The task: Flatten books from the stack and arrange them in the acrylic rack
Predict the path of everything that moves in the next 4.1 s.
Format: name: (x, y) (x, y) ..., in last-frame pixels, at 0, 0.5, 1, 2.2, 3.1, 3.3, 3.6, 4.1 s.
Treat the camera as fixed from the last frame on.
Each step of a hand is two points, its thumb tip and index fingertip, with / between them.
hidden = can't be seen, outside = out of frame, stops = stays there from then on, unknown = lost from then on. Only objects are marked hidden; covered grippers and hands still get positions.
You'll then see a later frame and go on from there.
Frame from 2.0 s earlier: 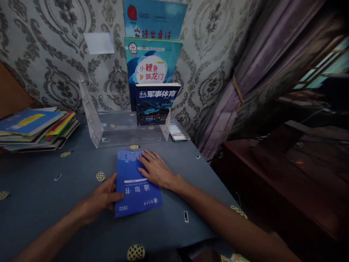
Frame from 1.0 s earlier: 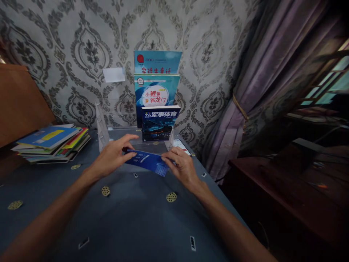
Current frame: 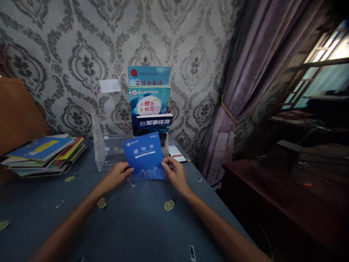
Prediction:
dark blue notice booklet: (145, 156) (153, 121) (153, 122) (154, 130) stops
left hand: (136, 168)/(131, 174) (136, 132)/(136, 137) (139, 131)/(140, 134) (140, 136)/(136, 137) (137, 140)/(135, 139) (128, 145)/(128, 142) (81, 152)/(82, 148) (49, 155)/(51, 153)
right hand: (161, 162)/(161, 164) (167, 131)/(166, 132) (167, 127)/(166, 127) (168, 132)/(165, 128) (168, 133)/(166, 129) (167, 133)/(166, 130) (167, 135)/(166, 130) (164, 141)/(167, 132)

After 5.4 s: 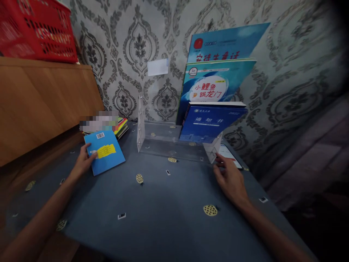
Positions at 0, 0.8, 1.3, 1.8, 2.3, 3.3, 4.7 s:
light blue book with yellow heart: (104, 151) (114, 178) (143, 200) (193, 203) stops
left hand: (98, 153)/(91, 143) (108, 168)/(103, 161) (137, 186)/(135, 171) (185, 188)/(179, 171) (180, 185)/(180, 172) (184, 180)/(181, 168) (169, 193)/(186, 193)
right hand: (214, 165)/(213, 154) (213, 166)/(209, 158) (210, 168)/(203, 163) (201, 173)/(191, 166) (183, 186)/(182, 169) (199, 183)/(196, 172) (204, 181)/(197, 171)

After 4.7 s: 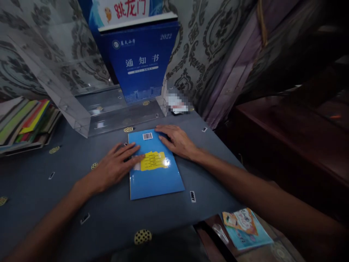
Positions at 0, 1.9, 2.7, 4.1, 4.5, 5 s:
light blue book with yellow heart: (154, 162) (131, 161) (140, 168) (134, 169) stops
left hand: (131, 166)/(146, 158) (104, 145)/(117, 145) (115, 151)/(118, 147) (152, 195)/(171, 189) (151, 193)/(164, 188) (128, 159)/(122, 143)
right hand: (160, 137)/(152, 131) (156, 135)/(147, 155) (154, 139)/(150, 138) (144, 138)/(137, 134) (145, 149)/(140, 139) (150, 162)/(146, 147)

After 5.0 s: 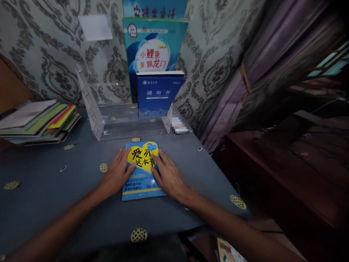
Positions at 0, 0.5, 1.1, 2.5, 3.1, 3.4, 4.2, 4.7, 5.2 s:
light blue book with yellow heart: (143, 170) (146, 172) (127, 172) (129, 170) (123, 170) (123, 170) (127, 178) (139, 172) (155, 146)
left hand: (134, 162)/(130, 149) (131, 153)/(130, 150) (131, 144)/(131, 142) (128, 167)/(132, 161) (120, 203)/(129, 184) (117, 202)/(127, 187) (120, 157)/(120, 154) (131, 156)/(135, 150) (142, 140)/(146, 128)
right hand: (152, 168)/(150, 156) (154, 168)/(151, 154) (162, 153)/(158, 145) (159, 155)/(153, 150) (153, 156)/(147, 152) (144, 172)/(136, 167) (141, 180)/(136, 170) (154, 160)/(152, 155) (172, 142)/(167, 135)

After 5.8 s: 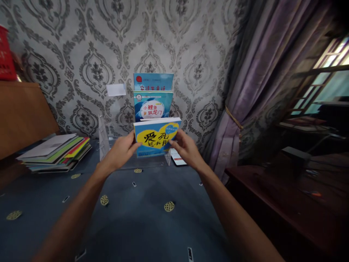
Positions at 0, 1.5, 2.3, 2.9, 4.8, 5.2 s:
left hand: (141, 142)/(143, 137) (144, 134)/(141, 132) (145, 136)/(141, 137) stops
right hand: (169, 141)/(167, 134) (170, 132)/(168, 129) stops

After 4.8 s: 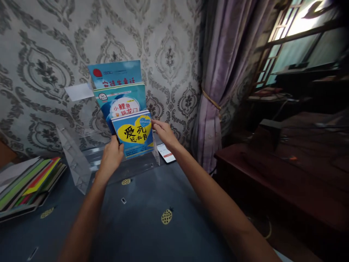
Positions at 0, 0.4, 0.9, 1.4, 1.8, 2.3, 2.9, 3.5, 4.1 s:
left hand: (121, 144)/(121, 139) (122, 145)/(121, 138) (113, 142)/(116, 135) (85, 135)/(89, 125) (95, 137)/(102, 129) (115, 141)/(117, 127) (115, 141)/(118, 128) (115, 142)/(117, 129) (110, 159)/(117, 153)

